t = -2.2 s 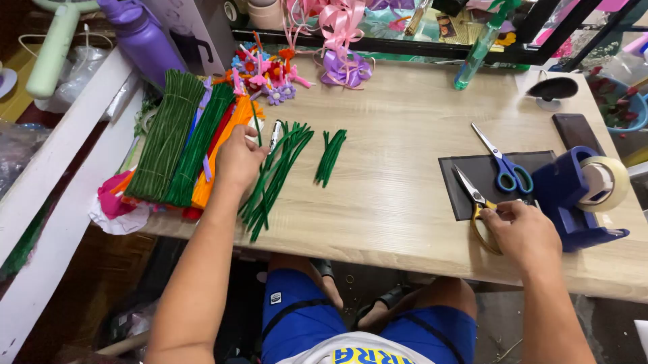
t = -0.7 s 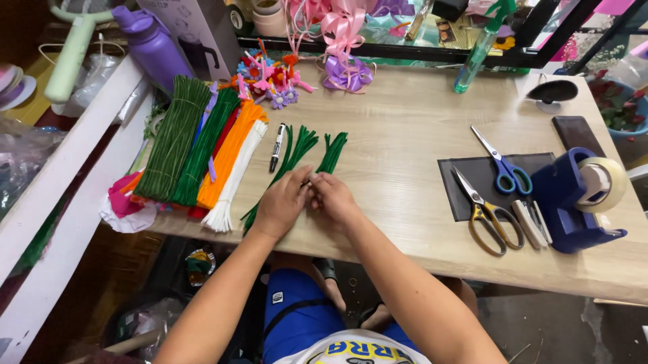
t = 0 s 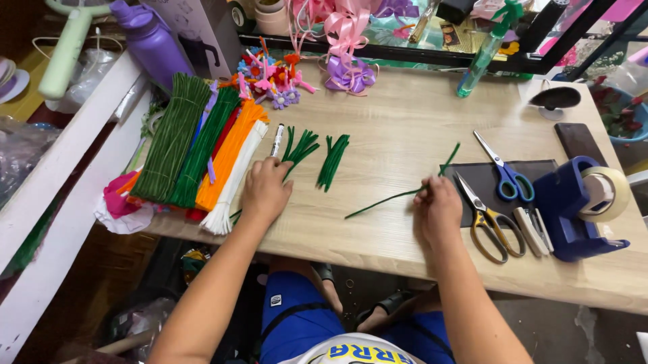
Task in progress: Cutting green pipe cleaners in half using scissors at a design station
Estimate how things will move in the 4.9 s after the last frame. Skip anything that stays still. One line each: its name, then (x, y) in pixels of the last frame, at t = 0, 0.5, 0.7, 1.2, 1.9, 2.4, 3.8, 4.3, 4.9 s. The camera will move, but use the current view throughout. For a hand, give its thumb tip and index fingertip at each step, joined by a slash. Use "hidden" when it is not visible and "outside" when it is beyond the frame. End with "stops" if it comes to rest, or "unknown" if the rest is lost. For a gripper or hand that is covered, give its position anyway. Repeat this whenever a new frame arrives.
green pipe cleaner: (410, 192) (408, 198) (401, 202) (405, 220) (384, 212) (390, 257) (356, 214) (352, 209) (354, 205)
loose bunch of long green pipe cleaners: (283, 167) (266, 168) (266, 177) stops
black and white marker: (277, 143) (268, 137) (264, 147) stops
left hand: (291, 182)/(291, 166) (291, 171)/(285, 153) (360, 212)/(348, 197) (371, 267)/(379, 285) (313, 216)/(312, 206) (347, 217)/(349, 210) (328, 186)/(327, 186) (318, 182)/(316, 183) (314, 184)/(314, 185)
right hand: (433, 179)/(429, 181) (425, 184)/(419, 187) (410, 189)/(402, 192) (431, 192)/(424, 196) (482, 203)/(475, 199) (423, 217)/(422, 211) (379, 240)/(384, 222) (383, 235)/(386, 226) (387, 228)/(393, 220)

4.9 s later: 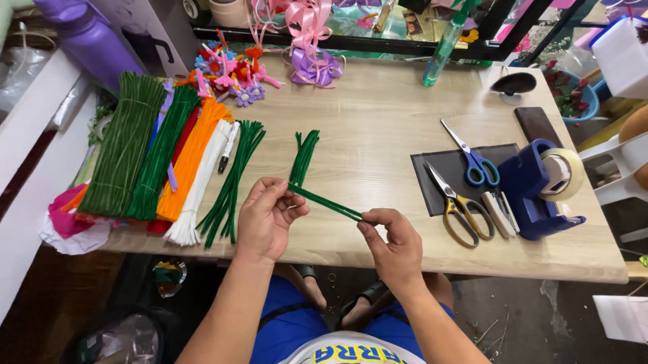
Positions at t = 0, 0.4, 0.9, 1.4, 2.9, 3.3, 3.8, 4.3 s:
yellow-handled scissors: (452, 196) (452, 196) (452, 196) (452, 197) (338, 243) (338, 239) (411, 213) (421, 208)
green pipe cleaner: (326, 202) (324, 206) (343, 249) (319, 218) (324, 223) (327, 215) (289, 218) (295, 155)
left hand: (283, 184)/(283, 185) (281, 188)/(280, 191) (344, 253)/(344, 270) (322, 214)/(337, 216) (326, 214)/(334, 217) (329, 218)/(335, 222) (285, 199)/(291, 197) (286, 135)/(280, 131)
right hand: (360, 223)/(366, 215) (361, 224)/(363, 218) (356, 250)/(356, 244) (456, 223)/(469, 213) (352, 264)/(337, 268) (354, 260)/(337, 265) (404, 222)/(404, 240) (410, 222)/(414, 234)

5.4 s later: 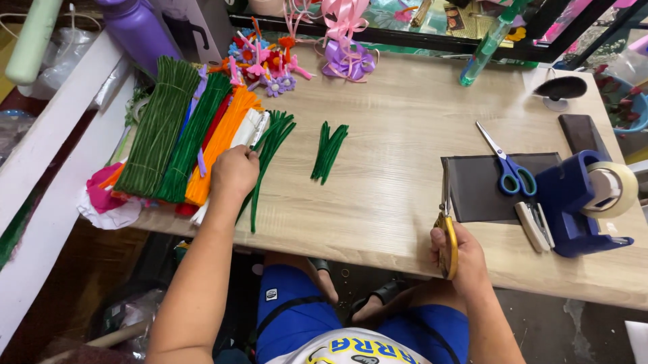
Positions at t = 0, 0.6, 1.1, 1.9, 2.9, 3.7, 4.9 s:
yellow-handled scissors: (446, 215) (446, 215) (446, 214) (445, 214) (462, 202) (468, 207) (468, 207)
green pipe cleaner: (256, 147) (255, 144) (253, 147) (240, 138) (364, 215) (404, 224) (382, 271)
left hand: (253, 152)/(251, 156) (254, 155)/(247, 154) (249, 155)/(251, 152) (241, 142)/(251, 151) (357, 224)/(368, 235) (328, 234)/(332, 236) (378, 229)/(382, 213)
right hand: (433, 225)/(435, 241) (431, 225)/(434, 242) (431, 226)/(435, 242) (430, 226)/(435, 241) (445, 221)/(457, 210) (503, 215)/(494, 211) (390, 228)/(396, 213)

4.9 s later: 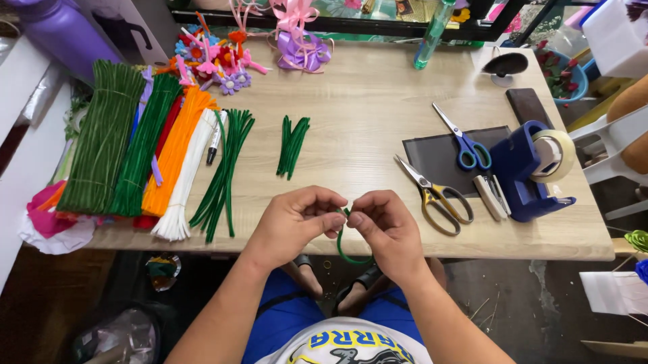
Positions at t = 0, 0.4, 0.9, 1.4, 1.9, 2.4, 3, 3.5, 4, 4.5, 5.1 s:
yellow-handled scissors: (426, 187) (426, 187) (426, 187) (426, 187) (426, 187) (426, 187) (426, 187) (352, 242) (348, 226) (361, 228) (428, 201)
green pipe cleaner: (349, 259) (352, 260) (336, 206) (323, 201) (327, 197) (331, 223) (305, 203) (310, 201) (328, 198) (321, 199) (278, 143)
left hand: (341, 218)/(344, 202) (342, 221)/(345, 210) (306, 180)/(305, 176) (283, 177)/(285, 178) (283, 179)/(285, 182) (307, 207)/(299, 177) (309, 190)/(321, 192) (312, 191)/(319, 196) (332, 206)/(341, 208) (324, 201)/(334, 207) (279, 127)/(271, 124)
right hand: (354, 216)/(358, 200) (349, 220)/(361, 211) (352, 223)/(358, 206) (358, 224)/(360, 215) (365, 216)/(368, 206) (359, 231)/(357, 224) (439, 212)/(448, 198) (378, 273)/(346, 269) (366, 248)/(338, 248) (366, 247)/(354, 258) (414, 209)/(414, 225)

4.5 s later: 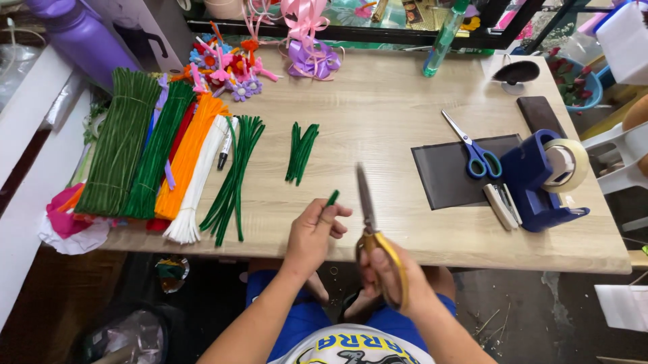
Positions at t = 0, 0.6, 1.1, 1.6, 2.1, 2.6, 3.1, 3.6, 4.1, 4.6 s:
yellow-handled scissors: (370, 233) (437, 207) (437, 208) (435, 205) (431, 200) (436, 190) stops
green pipe cleaner: (330, 203) (288, 148) (291, 152) (291, 152) (291, 152) (291, 152) (291, 152) hidden hidden hidden
green pipe cleaner: hidden (232, 144) (230, 140) (232, 153) (204, 133) (334, 207) (359, 236) (371, 245) (373, 213) (363, 223)
left hand: (333, 205)/(343, 211) (289, 132)/(281, 129) (241, 143)/(234, 143) (237, 162)/(231, 164) (208, 130)/(210, 128) (328, 208)/(333, 212) (355, 236)/(357, 245) (359, 251)/(357, 257) (288, 212)/(288, 206) (265, 215)/(278, 219)
right hand: (375, 252)/(362, 263) (422, 214)/(422, 231) (427, 219)/(425, 233) (428, 218)/(426, 229) (426, 217)/(430, 221) (433, 202)/(439, 189) (406, 196)/(401, 195) (435, 200)/(439, 193) (460, 196)/(467, 188) (461, 200)/(467, 196)

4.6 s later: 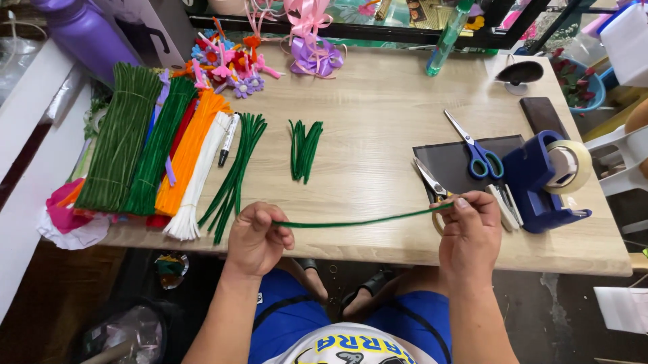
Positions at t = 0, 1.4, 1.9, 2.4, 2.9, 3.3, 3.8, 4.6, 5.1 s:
yellow-handled scissors: (441, 191) (441, 191) (441, 191) (441, 191) (441, 191) (441, 191) (431, 192) (340, 248) (338, 240)
green pipe cleaner: (362, 222) (343, 218) (332, 208) (331, 203) (327, 217) (341, 224) (308, 216) (317, 198) (328, 203)
left hand: (265, 213)/(277, 217) (309, 189)/(311, 185) (290, 183)/(295, 182) (287, 185)/(291, 185) (282, 191)/(282, 188) (339, 229)/(345, 240) (305, 198)/(321, 192) (318, 202)/(329, 198) (327, 208)/(336, 209)
right hand: (462, 201)/(468, 197) (356, 229)/(363, 209) (366, 232)/(370, 221) (367, 224)/(370, 214) (363, 224)/(362, 216) (406, 221)/(412, 201) (443, 220)/(449, 213) (366, 275)/(342, 273) (365, 266)/(338, 264)

